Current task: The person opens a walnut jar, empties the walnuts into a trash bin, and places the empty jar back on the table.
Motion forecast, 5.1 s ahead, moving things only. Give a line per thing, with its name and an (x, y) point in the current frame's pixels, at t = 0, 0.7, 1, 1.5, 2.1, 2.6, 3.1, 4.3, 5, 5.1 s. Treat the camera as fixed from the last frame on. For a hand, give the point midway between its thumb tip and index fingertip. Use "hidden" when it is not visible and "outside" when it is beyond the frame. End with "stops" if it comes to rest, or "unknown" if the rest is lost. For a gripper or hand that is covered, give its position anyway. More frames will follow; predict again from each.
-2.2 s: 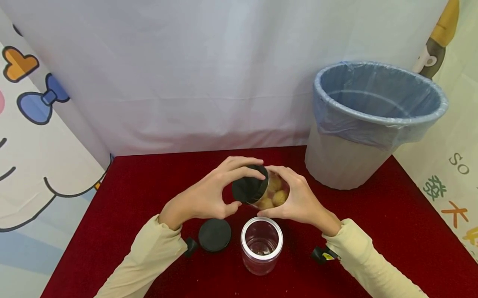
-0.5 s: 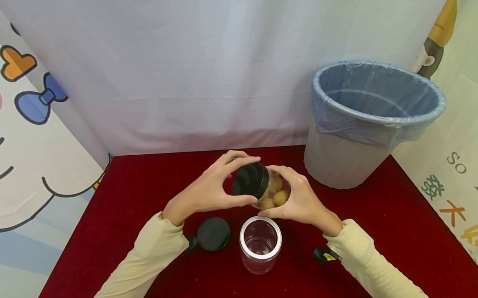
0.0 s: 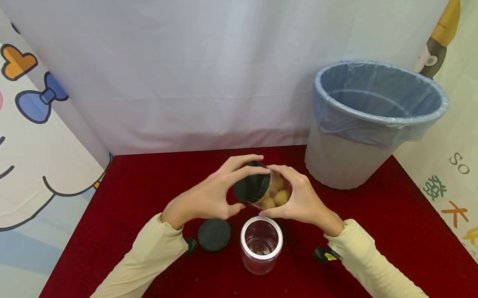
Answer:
clear plastic jar: (273, 188) (274, 189) (275, 189) (275, 190) (275, 189) (276, 187) (277, 187) (279, 189) (284, 191) (285, 191)
black round jar lid: (252, 183) (251, 183) (251, 183) (251, 182) (247, 180) (244, 180) (240, 182) (230, 186) (232, 188) (233, 189)
bunch of walnuts: (276, 192) (276, 193) (277, 193) (277, 194) (278, 194) (278, 194) (279, 194) (284, 195) (289, 197) (290, 197)
left hand: (250, 188) (251, 187) (254, 183) (255, 181) (252, 178) (249, 179) (246, 180) (239, 184) stops
right hand: (259, 189) (259, 190) (260, 190) (260, 190) (262, 190) (264, 190) (266, 190) (272, 191) (277, 193) (277, 193)

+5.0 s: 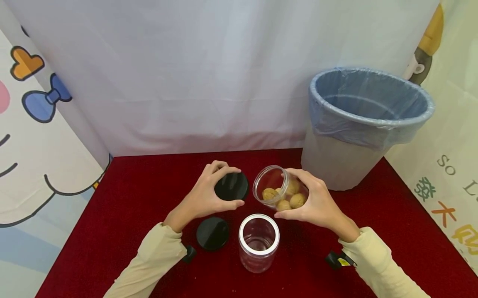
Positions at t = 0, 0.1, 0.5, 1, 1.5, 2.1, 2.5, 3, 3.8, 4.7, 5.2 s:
clear plastic jar: (281, 190) (282, 190) (284, 190) (286, 190) (286, 188) (289, 188) (291, 188) (293, 187) (303, 183) (322, 170) (341, 159)
black round jar lid: (231, 186) (232, 187) (234, 192) (235, 195) (236, 198) (239, 201) (239, 203) (241, 206) stops
bunch of walnuts: (286, 195) (287, 195) (289, 196) (292, 196) (292, 194) (295, 194) (297, 195) (299, 194) (309, 189) (329, 176) (349, 166)
left hand: (239, 185) (240, 186) (241, 190) (242, 193) (243, 197) (244, 199) (243, 200) (244, 205) (247, 181) (257, 149) (269, 134)
right hand: (274, 191) (275, 192) (277, 192) (279, 193) (280, 190) (283, 190) (285, 190) (287, 190) (296, 185) (314, 173) (333, 164)

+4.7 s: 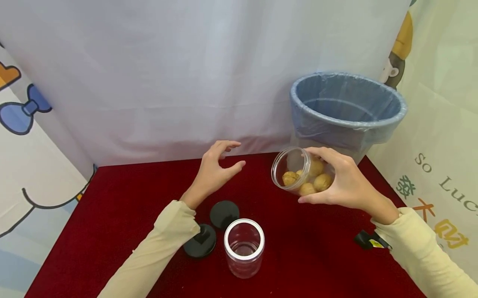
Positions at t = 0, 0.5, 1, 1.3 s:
clear plastic jar: (302, 172) (320, 161) (335, 150) (344, 145)
bunch of walnuts: (309, 178) (328, 167) (343, 157) (351, 152)
left hand: (240, 154) (251, 138) (261, 125) (266, 121)
right hand: (295, 175) (313, 166) (327, 156) (333, 152)

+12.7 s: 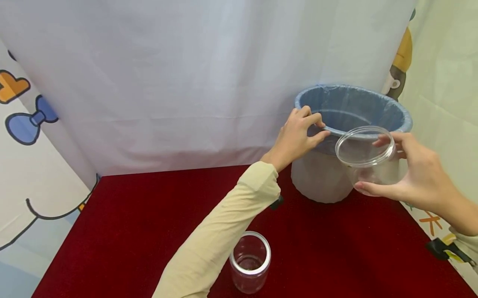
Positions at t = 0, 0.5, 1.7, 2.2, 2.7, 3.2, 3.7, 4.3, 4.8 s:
clear plastic jar: hidden (363, 165) (345, 174) (338, 179) (330, 183) (324, 186) (317, 190) (309, 195) (301, 198)

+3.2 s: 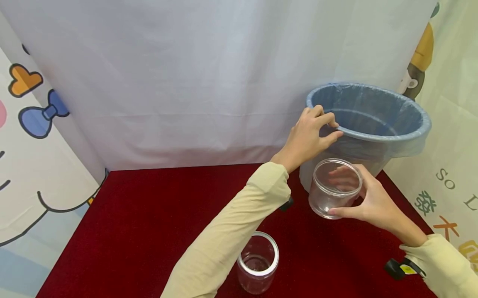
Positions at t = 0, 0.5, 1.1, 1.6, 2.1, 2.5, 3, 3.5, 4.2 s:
clear plastic jar: (335, 188) (328, 192) (319, 197) (310, 200) (300, 203) (291, 206) (282, 213) (276, 219) (272, 224)
right hand: (325, 188) (318, 192) (311, 195) (303, 199) (293, 201) (283, 203) (273, 205) (268, 207) (259, 217)

